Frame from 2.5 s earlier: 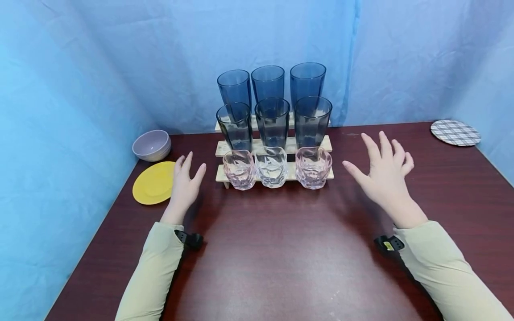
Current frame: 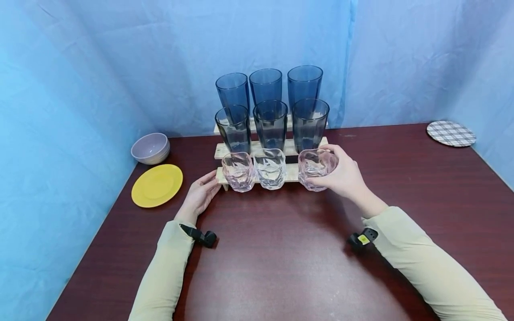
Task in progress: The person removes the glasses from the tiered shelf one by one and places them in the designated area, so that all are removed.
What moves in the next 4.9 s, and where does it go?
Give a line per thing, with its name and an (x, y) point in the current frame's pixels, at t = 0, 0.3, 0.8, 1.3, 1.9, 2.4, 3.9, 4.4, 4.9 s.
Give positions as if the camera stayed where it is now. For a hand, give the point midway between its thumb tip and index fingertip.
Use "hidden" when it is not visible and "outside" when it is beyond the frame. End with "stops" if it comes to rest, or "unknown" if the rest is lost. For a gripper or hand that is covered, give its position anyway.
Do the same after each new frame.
pink textured glass cup: (316, 170) (326, 166) (351, 159) (380, 147) (397, 149) (399, 149) (408, 142) (406, 138) (405, 138)
right hand: (317, 164) (327, 160) (354, 152) (386, 137) (401, 139) (403, 139) (420, 136) stops

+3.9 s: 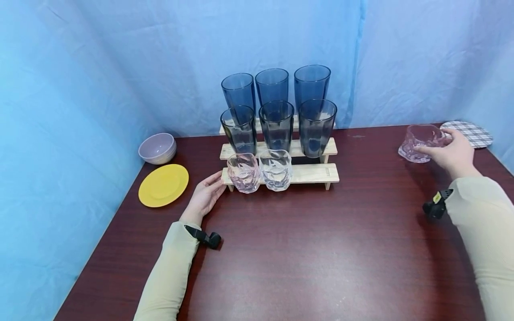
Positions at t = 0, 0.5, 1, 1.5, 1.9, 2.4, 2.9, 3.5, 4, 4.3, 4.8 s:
right hand: (432, 137) (432, 134) (432, 133) (436, 136) (416, 143) (377, 148) (342, 155) (303, 167) (286, 168) (285, 167) (281, 166)

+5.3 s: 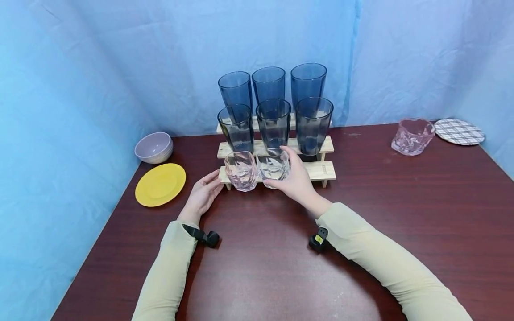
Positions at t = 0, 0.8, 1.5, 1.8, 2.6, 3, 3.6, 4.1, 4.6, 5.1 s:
clear textured glass cup: (273, 169) (274, 169) (279, 170) (285, 171) (314, 175) (338, 169) (367, 159) (377, 155) (377, 150) (378, 148)
right hand: (276, 163) (278, 164) (282, 166) (289, 168) (318, 173) (342, 166) (373, 153) (382, 147) (380, 143) (382, 141)

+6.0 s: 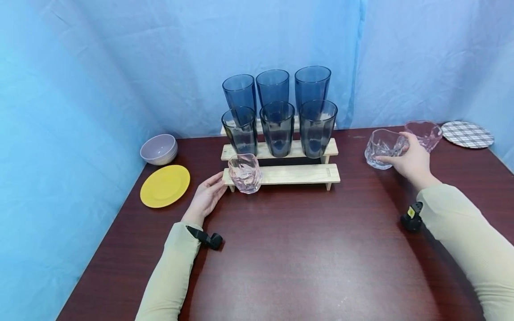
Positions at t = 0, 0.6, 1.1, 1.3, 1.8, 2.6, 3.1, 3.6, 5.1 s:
right hand: (391, 144) (394, 139) (392, 137) (392, 136) (394, 137) (386, 142) (353, 147) (318, 158) (255, 169)

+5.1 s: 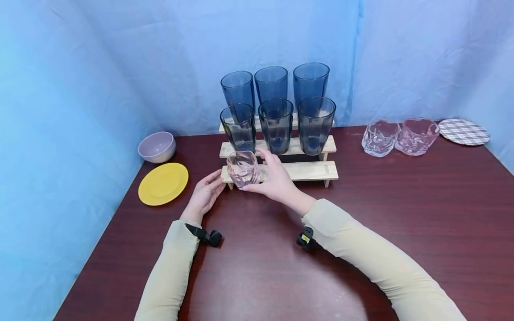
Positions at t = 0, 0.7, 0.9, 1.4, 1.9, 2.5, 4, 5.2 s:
pink textured glass cup: (243, 170) (243, 170) (243, 170) (242, 170) (243, 170) (243, 171) (267, 174) (334, 173)
right hand: (253, 167) (251, 167) (249, 167) (248, 167) (248, 167) (247, 168) (270, 172) (338, 171)

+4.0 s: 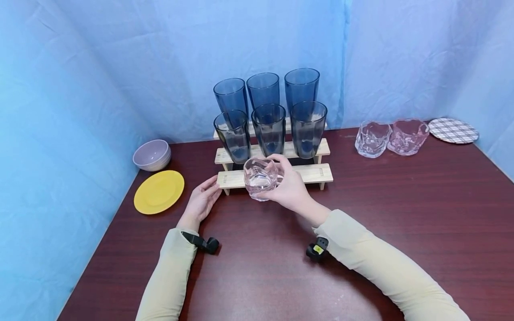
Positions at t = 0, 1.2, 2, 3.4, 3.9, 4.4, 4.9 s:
pink textured glass cup: (263, 178) (329, 175) (360, 161) (350, 153) (349, 152) (346, 148) (346, 146)
right hand: (265, 176) (332, 173) (366, 154) (358, 150) (357, 148) (355, 144) (353, 142)

